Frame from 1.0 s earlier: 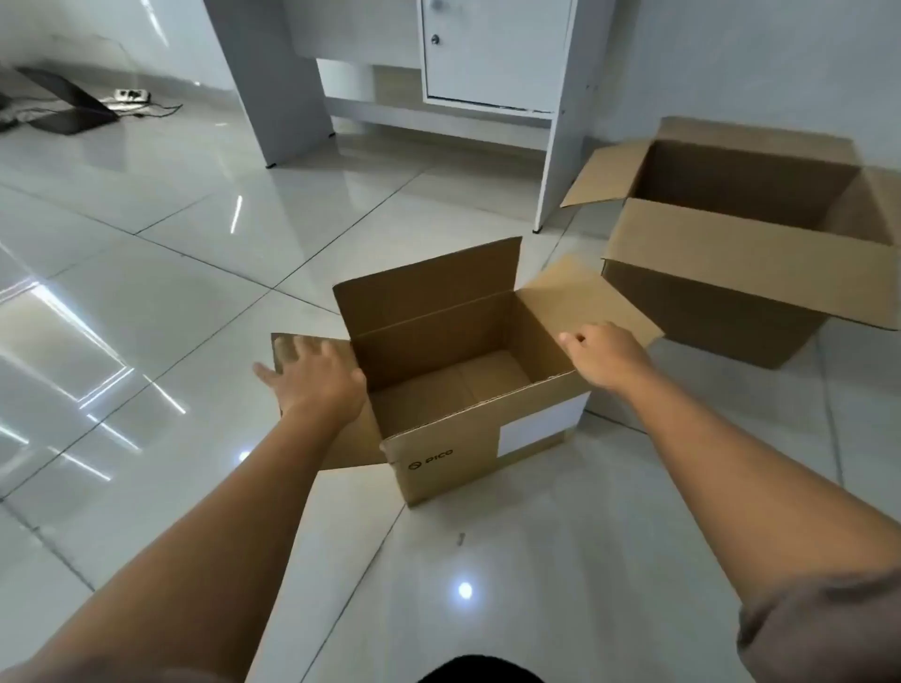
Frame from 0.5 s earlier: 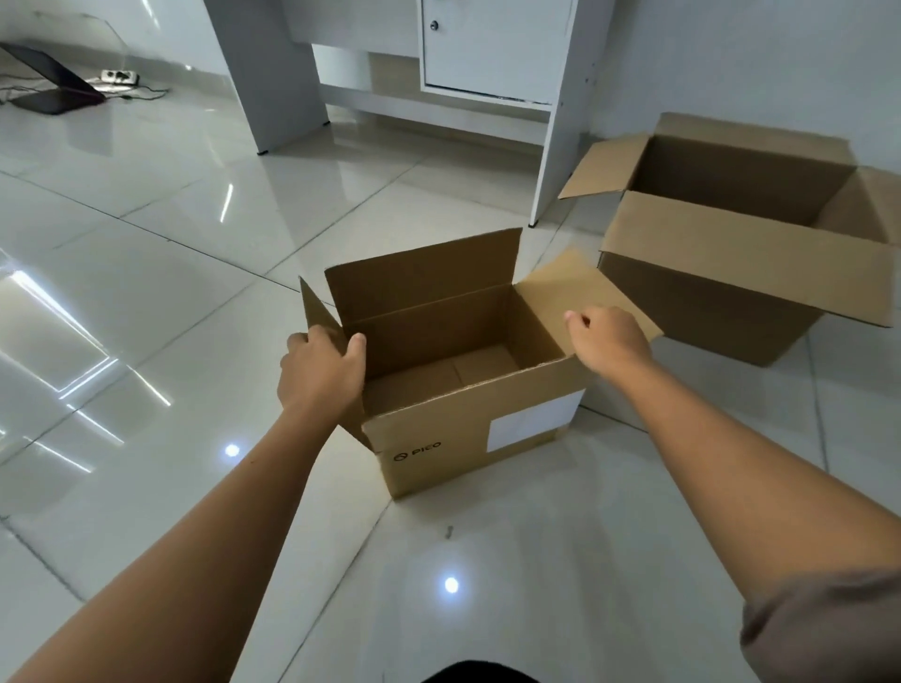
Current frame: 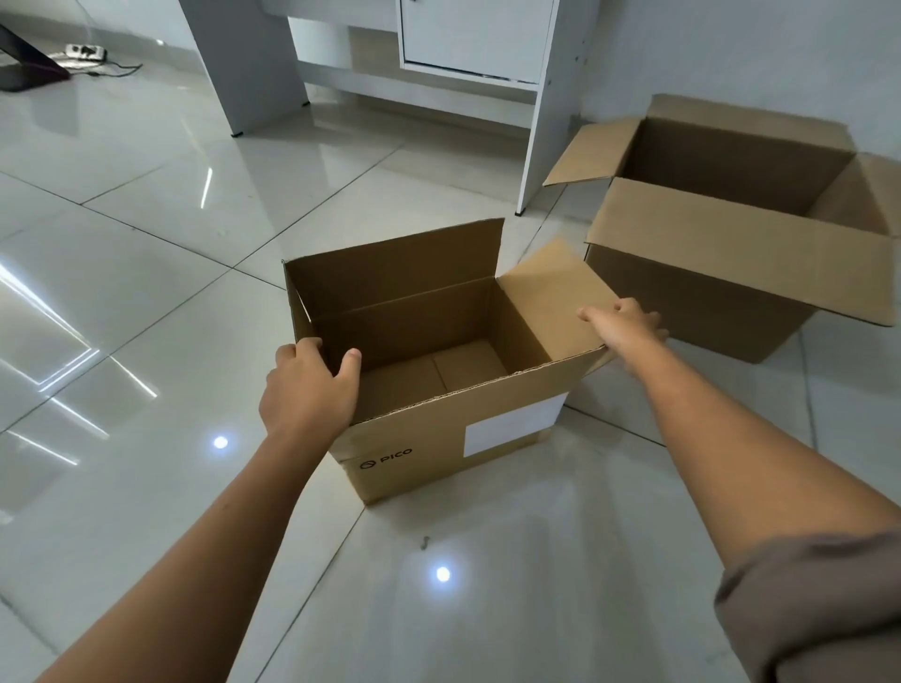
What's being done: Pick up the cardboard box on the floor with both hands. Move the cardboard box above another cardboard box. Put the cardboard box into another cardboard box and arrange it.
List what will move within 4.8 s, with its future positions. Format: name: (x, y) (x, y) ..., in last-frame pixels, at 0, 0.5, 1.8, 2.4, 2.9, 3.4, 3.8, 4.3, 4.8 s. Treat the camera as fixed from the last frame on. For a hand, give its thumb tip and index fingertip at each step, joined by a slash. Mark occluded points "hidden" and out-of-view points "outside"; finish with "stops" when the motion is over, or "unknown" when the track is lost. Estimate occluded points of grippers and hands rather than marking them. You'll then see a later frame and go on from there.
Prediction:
small cardboard box with white label: (429, 369) (432, 365) outside outside outside outside (816, 76) (770, 155) (754, 158)
large plain cardboard box: (732, 223) (732, 223) (732, 223) (732, 223) (732, 223) (732, 223) (732, 223) (732, 223) (685, 279)
left hand: (351, 346)/(313, 336) (336, 351)/(306, 330) outside outside outside outside (706, 59)/(696, 51) (674, 143)/(664, 130) (728, 172)/(663, 174)
right hand: (582, 310)/(616, 309) (601, 313)/(598, 303) outside outside outside outside outside outside/(899, 191) (843, 204)/(891, 202)

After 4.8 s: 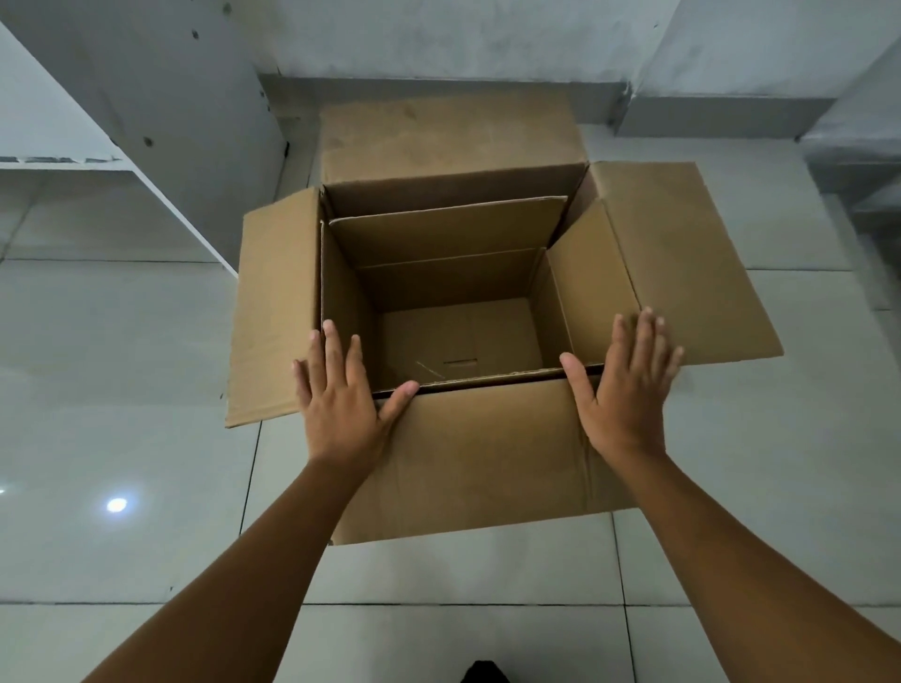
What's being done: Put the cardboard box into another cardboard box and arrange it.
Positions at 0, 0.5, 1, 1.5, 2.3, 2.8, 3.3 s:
small cardboard box with white label: (453, 299) (413, 216) (376, 139) (392, 126) (315, 107) stops
large plain cardboard box: (467, 331) (430, 255) (399, 174) (410, 162) (337, 137) stops
left hand: (412, 377)/(351, 335) (358, 273)/(307, 244) (312, 184)/(229, 164) (334, 173)/(227, 131) (279, 158)/(202, 116) (282, 168)/(244, 153) (282, 164)/(240, 138)
right hand: (568, 353)/(622, 315) (502, 269)/(552, 242) (453, 180)/(500, 172) (485, 169)/(535, 157) (374, 154)/(425, 133) (364, 152)/(414, 135) (368, 156)/(413, 137)

